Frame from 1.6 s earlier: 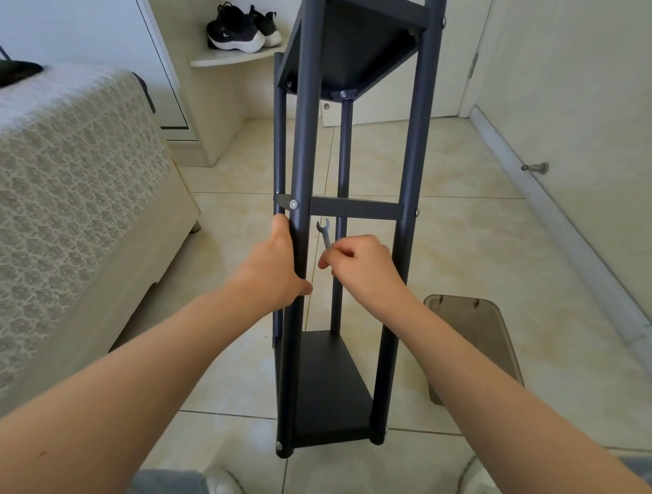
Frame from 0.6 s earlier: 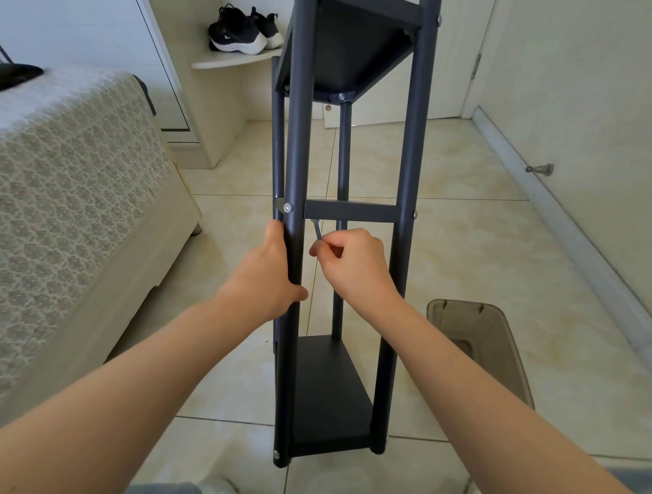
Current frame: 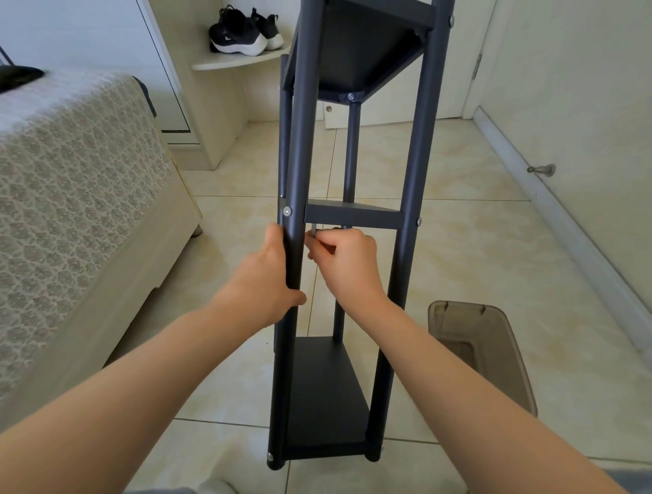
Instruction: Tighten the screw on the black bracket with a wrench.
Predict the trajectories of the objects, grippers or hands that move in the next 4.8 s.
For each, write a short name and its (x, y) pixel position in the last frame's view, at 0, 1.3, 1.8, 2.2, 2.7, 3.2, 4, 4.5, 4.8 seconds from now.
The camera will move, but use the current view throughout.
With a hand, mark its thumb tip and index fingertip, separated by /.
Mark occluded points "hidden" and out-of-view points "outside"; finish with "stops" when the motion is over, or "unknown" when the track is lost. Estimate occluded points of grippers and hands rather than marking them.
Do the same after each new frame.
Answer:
black three-tier metal rack: (339, 214) (324, 212) (337, 212) (338, 211) (336, 211) (337, 211) (337, 212) (345, 212) (347, 212)
small silver wrench: (314, 231) (308, 243) (313, 237) (315, 236) (315, 231) (313, 228) (309, 229) (322, 243) (319, 236)
left hand: (304, 293)/(287, 244) (292, 292)/(271, 246) (305, 292)/(286, 241) (305, 292)/(287, 242) (304, 292)/(285, 242) (302, 290)/(283, 243) (299, 292)/(281, 248) (308, 293)/(291, 243) (306, 294)/(291, 245)
right hand: (308, 235)/(305, 247) (306, 255)/(305, 272) (310, 249)/(310, 270) (311, 247)/(311, 265) (310, 240)/(308, 254) (308, 232)/(306, 240) (303, 235)/(300, 256) (319, 250)/(320, 271) (316, 243)/(317, 269)

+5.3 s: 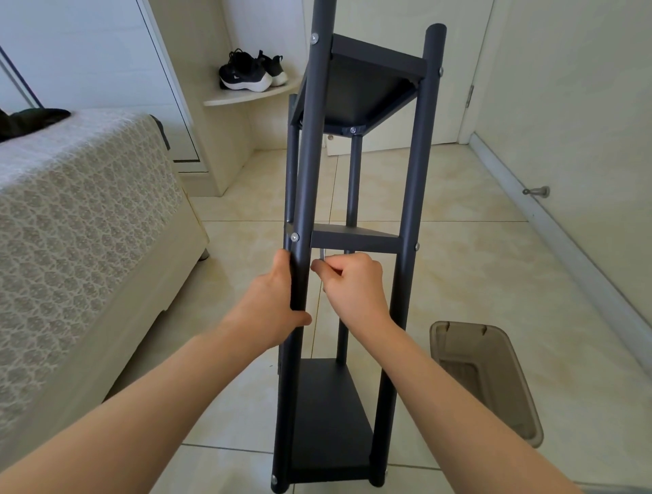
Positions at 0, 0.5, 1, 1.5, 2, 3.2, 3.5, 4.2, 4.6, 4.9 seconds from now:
black three-tier metal rack: (343, 237) (334, 236) (332, 237) (344, 237) (356, 242) (326, 244) (318, 243) (292, 250) (292, 243) (294, 241)
small silver wrench: (322, 256) (309, 253) (305, 252) (337, 274) (441, 233) (358, 162) (346, 161) (306, 171) (315, 161) (345, 198)
left hand: (309, 315)/(295, 268) (303, 312)/(286, 267) (302, 312)/(285, 269) (319, 311)/(301, 266) (328, 322)/(313, 269) (272, 316)/(257, 274) (267, 308)/(249, 279) (319, 314)/(307, 292) (312, 301)/(304, 284) (306, 295)/(298, 281)
right hand: (315, 262)/(319, 286) (301, 259)/(298, 272) (300, 254)/(297, 257) (332, 285)/(333, 297) (427, 245)/(422, 260) (341, 183)/(328, 185) (328, 183)/(315, 182) (290, 192)/(276, 190) (299, 181)/(285, 184) (336, 213)/(325, 221)

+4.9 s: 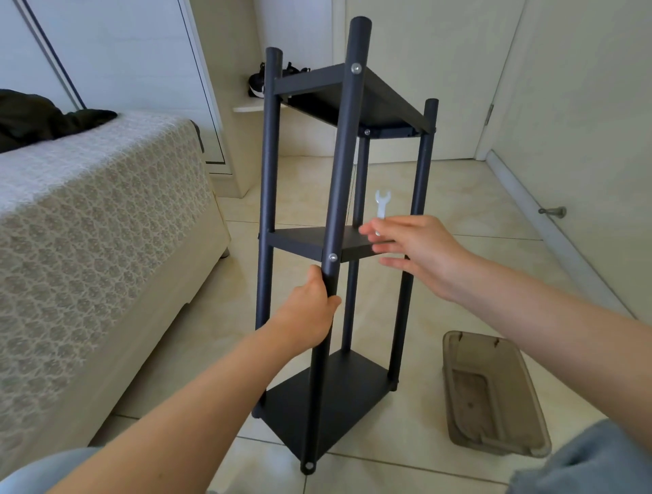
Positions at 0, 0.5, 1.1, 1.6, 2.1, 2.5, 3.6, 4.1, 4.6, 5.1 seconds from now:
black three-tier metal rack: (328, 244) (316, 239) (327, 239) (333, 239) (327, 238) (329, 238) (324, 234) stops
small silver wrench: (381, 209) (338, 281) (314, 271) (320, 268) (308, 269) (305, 263) (293, 248) (296, 257) (298, 261) (297, 247)
left hand: (338, 294)/(330, 282) (309, 296)/(298, 268) (309, 289)/(295, 265) (315, 292)/(301, 270) (298, 291)/(286, 266) (299, 293)/(290, 267) (291, 280)/(285, 259) (287, 278)/(278, 255) (293, 276)/(283, 256) (292, 274)/(284, 257)
right hand: (371, 222)/(361, 228) (328, 296)/(329, 303) (314, 279)/(305, 289) (321, 275)/(311, 288) (309, 277)/(298, 283) (303, 268)/(297, 276) (290, 252)/(292, 259) (292, 267)/(287, 277) (298, 270)/(293, 281) (297, 253)/(294, 266)

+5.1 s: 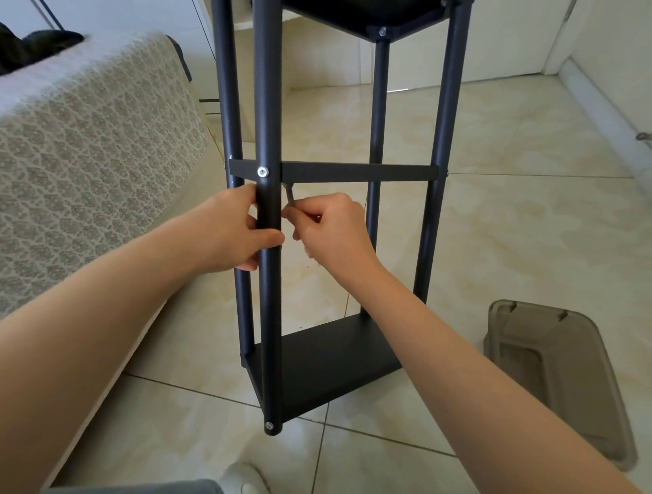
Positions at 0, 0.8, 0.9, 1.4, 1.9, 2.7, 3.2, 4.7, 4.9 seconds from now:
black three-tier metal rack: (326, 172) (323, 173) (323, 172) (323, 171) (323, 171) (326, 173) (329, 173) (333, 185) (337, 199)
small silver wrench: (290, 196) (284, 192) (286, 191) (291, 197) (300, 206) (289, 195) (292, 195) (474, 181) (483, 160)
left hand: (283, 234)/(274, 210) (279, 238)/(272, 209) (281, 236)/(273, 208) (281, 236)/(271, 206) (283, 235)/(275, 204) (286, 235)/(280, 207) (286, 237)/(283, 210) (289, 272)/(276, 234) (276, 289)/(260, 264)
right hand: (290, 204)/(287, 224) (282, 196)/(283, 215) (281, 194)/(281, 213) (293, 205)/(283, 217) (304, 214)/(293, 226) (287, 200)/(285, 215) (283, 198)/(281, 208) (461, 202)/(463, 205) (467, 182)/(472, 181)

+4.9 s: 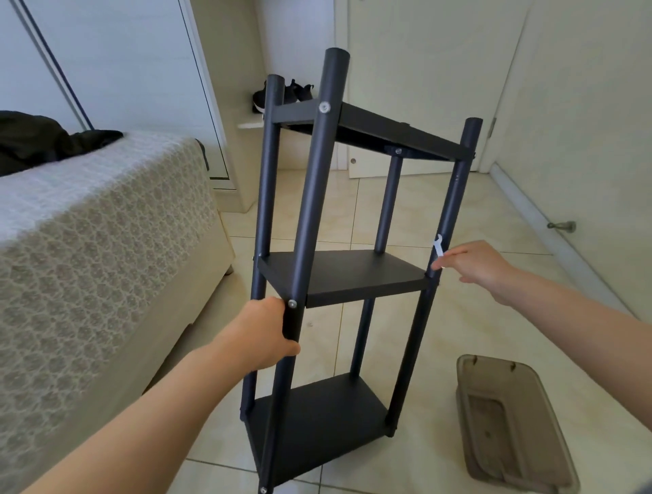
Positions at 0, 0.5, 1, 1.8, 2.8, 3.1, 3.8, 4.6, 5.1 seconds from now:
black three-tier metal rack: (341, 275) (342, 279) (346, 271) (354, 286) (369, 300) (364, 297) (350, 305) (353, 297) (349, 297)
small silver wrench: (439, 251) (429, 244) (427, 214) (418, 189) (371, 209) (357, 205) (314, 233) (370, 335) (345, 343)
left hand: (297, 344)/(285, 325) (282, 339)/(270, 322) (253, 325)/(249, 304) (263, 334)/(253, 304) (342, 368)/(329, 345) (423, 405)/(393, 360) (343, 392)/(325, 353) (341, 375)/(327, 339) (341, 379)/(326, 337)
right hand: (430, 265)/(433, 264) (418, 258)/(418, 258) (421, 229)/(411, 233) (406, 209)/(395, 218) (360, 227)/(347, 229) (349, 224)/(333, 223) (309, 253)/(293, 257) (367, 352)/(370, 375) (343, 356)/(342, 373)

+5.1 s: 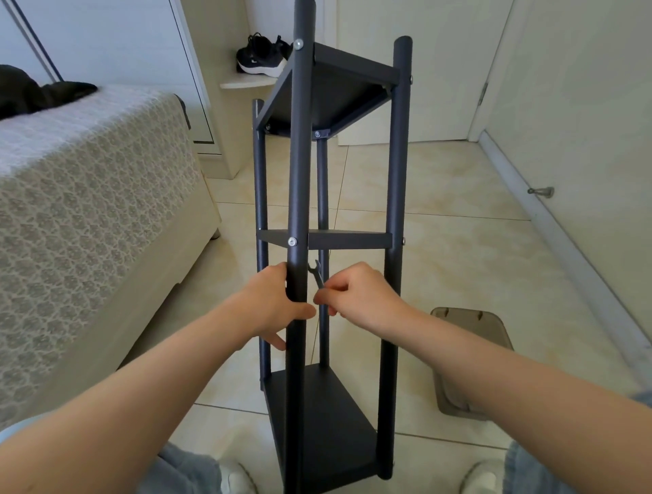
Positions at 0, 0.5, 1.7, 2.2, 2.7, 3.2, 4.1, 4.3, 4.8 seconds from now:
small silver wrench: (319, 279) (315, 265) (295, 253) (305, 257) (316, 260) (310, 256) (304, 257) (314, 258) (316, 259)
left hand: (315, 311)/(303, 278) (310, 312)/(298, 280) (302, 311)/(289, 279) (307, 308)/(293, 275) stops
right hand: (317, 291)/(316, 305) (317, 273)/(310, 288) (292, 258)/(287, 264) (302, 266)/(295, 279) (315, 268)/(309, 281) (304, 260)/(304, 276) (298, 260)/(298, 277) (313, 267)/(306, 276) (317, 267)/(311, 280)

